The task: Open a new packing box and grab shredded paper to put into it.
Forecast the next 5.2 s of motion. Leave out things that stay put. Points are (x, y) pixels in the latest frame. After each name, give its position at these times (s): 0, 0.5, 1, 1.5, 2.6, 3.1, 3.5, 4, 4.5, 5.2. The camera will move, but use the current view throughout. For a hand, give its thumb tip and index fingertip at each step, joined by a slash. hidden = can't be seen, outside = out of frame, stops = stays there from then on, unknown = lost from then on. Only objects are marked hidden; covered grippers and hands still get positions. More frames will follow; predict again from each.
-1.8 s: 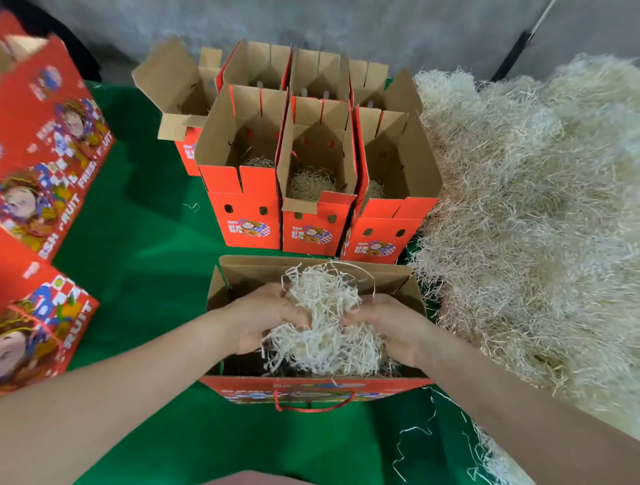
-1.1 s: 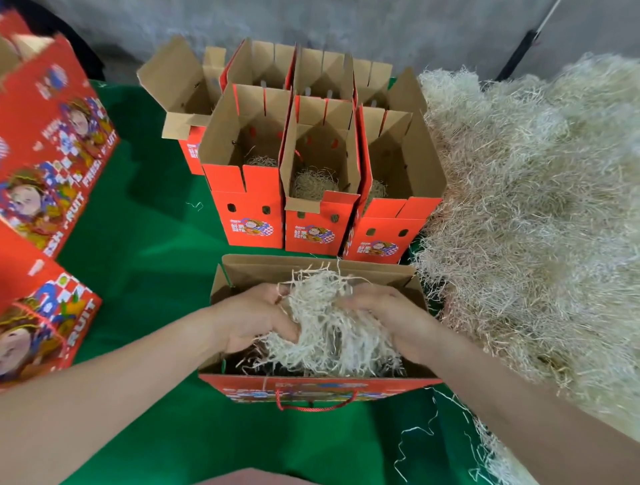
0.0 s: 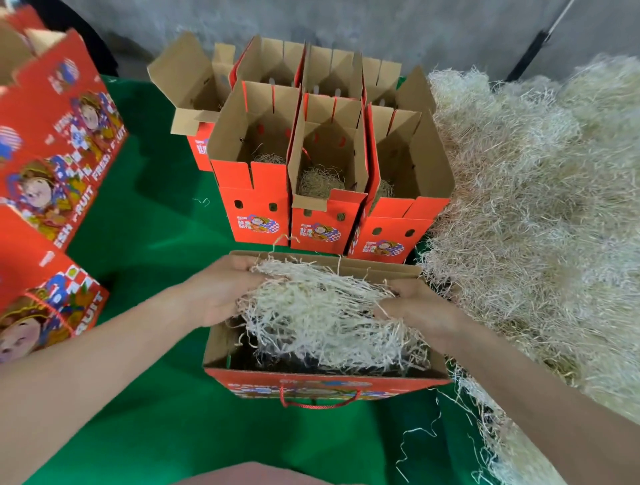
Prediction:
bunch of shredded paper: (328, 316) (326, 315) (324, 326) (330, 327) (319, 348) (313, 351) (311, 355) (315, 355) (312, 353) (309, 355)
left hand: (288, 279)/(278, 265) (289, 298)/(279, 269) (319, 324)/(292, 291) (286, 328)/(278, 296) (295, 322)/(296, 313) unknown
right hand: (366, 314)/(372, 282) (364, 317)/(374, 284) (336, 321)/(359, 291) (362, 315)/(380, 300) (348, 332)/(350, 330) (327, 344)/(311, 337) (354, 375)/(344, 371) (347, 363)/(341, 360) (379, 383)/(374, 376) (347, 356)/(332, 348)

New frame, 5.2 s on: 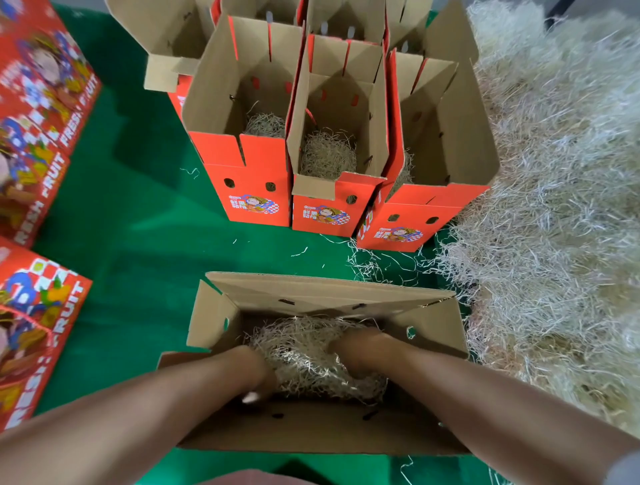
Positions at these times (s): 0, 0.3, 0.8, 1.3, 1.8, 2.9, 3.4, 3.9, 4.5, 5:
bunch of shredded paper: (312, 358) (313, 362) (316, 363) (315, 363) (310, 361) (308, 363) (310, 358) (311, 362) (123, 137) (123, 137)
left hand: (239, 394)/(246, 384) (280, 355)/(281, 362) (311, 355)/(302, 358) (278, 332)/(285, 306) (256, 370)/(270, 347) (272, 329)/(280, 319) (243, 393)/(245, 386) (280, 344)/(291, 337) (271, 336)/(280, 335) (268, 310)/(266, 320)
right hand: (354, 361)/(336, 347) (326, 360)/(327, 344) (323, 345)/(324, 353) (347, 358)/(332, 323) (353, 394)/(331, 386) (337, 345)/(321, 333) (358, 410)/(324, 392) (353, 350)/(338, 341) (393, 307)/(366, 319) (372, 295)/(375, 274)

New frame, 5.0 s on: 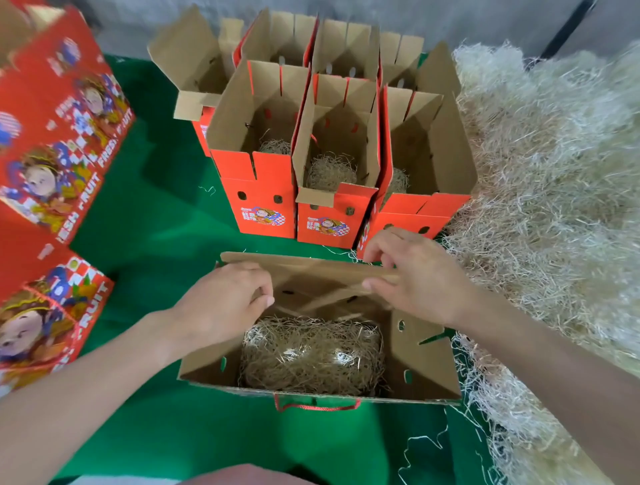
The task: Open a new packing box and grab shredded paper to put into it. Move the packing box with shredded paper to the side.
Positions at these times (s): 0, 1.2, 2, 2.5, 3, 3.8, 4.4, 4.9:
red cardboard fruit box: (322, 332) (208, 292) (158, 164) (174, 157) stops
red cardboard fruit box: (42, 298) (42, 298) (42, 298) (42, 298) (42, 298) outside (287, 341) (301, 367)
left hand: (271, 295)/(269, 303) (198, 338)/(172, 287) (104, 171)/(124, 145) (115, 147)/(129, 126) outside outside (222, 268)/(239, 245) (248, 287)/(283, 280)
right hand: (360, 280)/(363, 262) (263, 257)/(259, 251) (159, 165)/(176, 132) (187, 164)/(179, 160) outside/(10, 175) (140, 241)/(151, 259) (405, 344)/(429, 354) (346, 302)/(359, 306)

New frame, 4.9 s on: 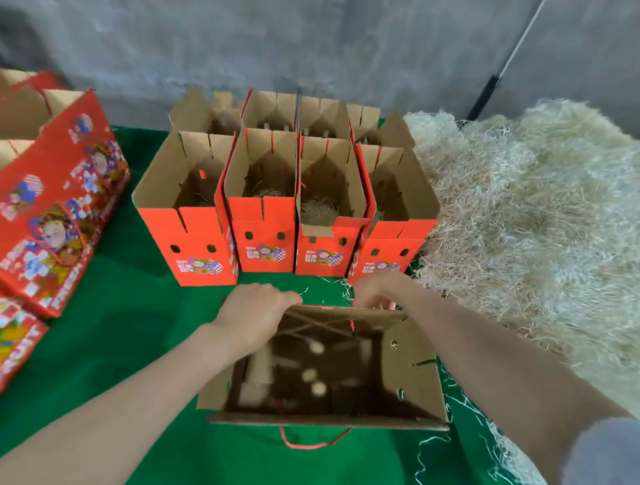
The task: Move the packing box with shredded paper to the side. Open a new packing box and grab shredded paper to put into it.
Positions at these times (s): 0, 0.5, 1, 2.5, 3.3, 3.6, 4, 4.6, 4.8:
red cardboard fruit box: (325, 368) (324, 370) (262, 318) (328, 328) (343, 320) (343, 320) (343, 320) hidden hidden
bunch of shredded paper: hidden hidden hidden hidden hidden hidden (556, 266) (585, 161) (572, 179)
left hand: (275, 301)/(302, 294) (273, 306)/(295, 304) (196, 294)/(197, 283) (294, 243)/(293, 251) (325, 242)/(333, 233) (489, 238)/(501, 232) (590, 239)/(561, 198) (604, 170)/(562, 149) (603, 166)/(543, 155)
right hand: (354, 311)/(365, 313) (340, 278)/(352, 287) (343, 315)/(340, 326) (378, 356)/(379, 354) (419, 269)/(417, 245) (543, 286)/(573, 228) (601, 282)/(585, 259) outside outside/(636, 178)

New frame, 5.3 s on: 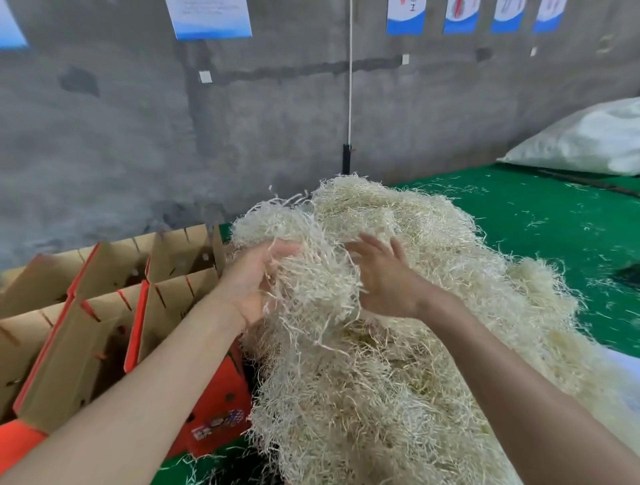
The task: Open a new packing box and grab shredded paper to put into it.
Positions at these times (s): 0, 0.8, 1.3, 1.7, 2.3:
bunch of shredded paper: (305, 272) (278, 239) (317, 249) (311, 294) (328, 261)
left hand: (304, 245)/(307, 248) (294, 240)/(284, 226) (320, 266)/(316, 266) (288, 293)/(292, 290) (263, 271)/(286, 284)
right hand: (354, 295)/(342, 268) (358, 237)/(355, 188) (377, 234)/(370, 200) (355, 333)/(353, 270) (360, 214)/(379, 199)

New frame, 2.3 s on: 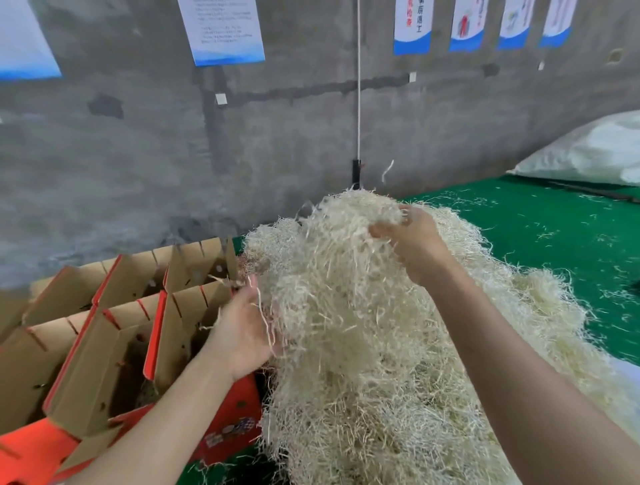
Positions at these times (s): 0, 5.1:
bunch of shredded paper: (335, 270) (267, 337)
left hand: (274, 279)/(296, 291) (286, 351)/(292, 308)
right hand: (364, 225)/(383, 212) (313, 287)/(307, 296)

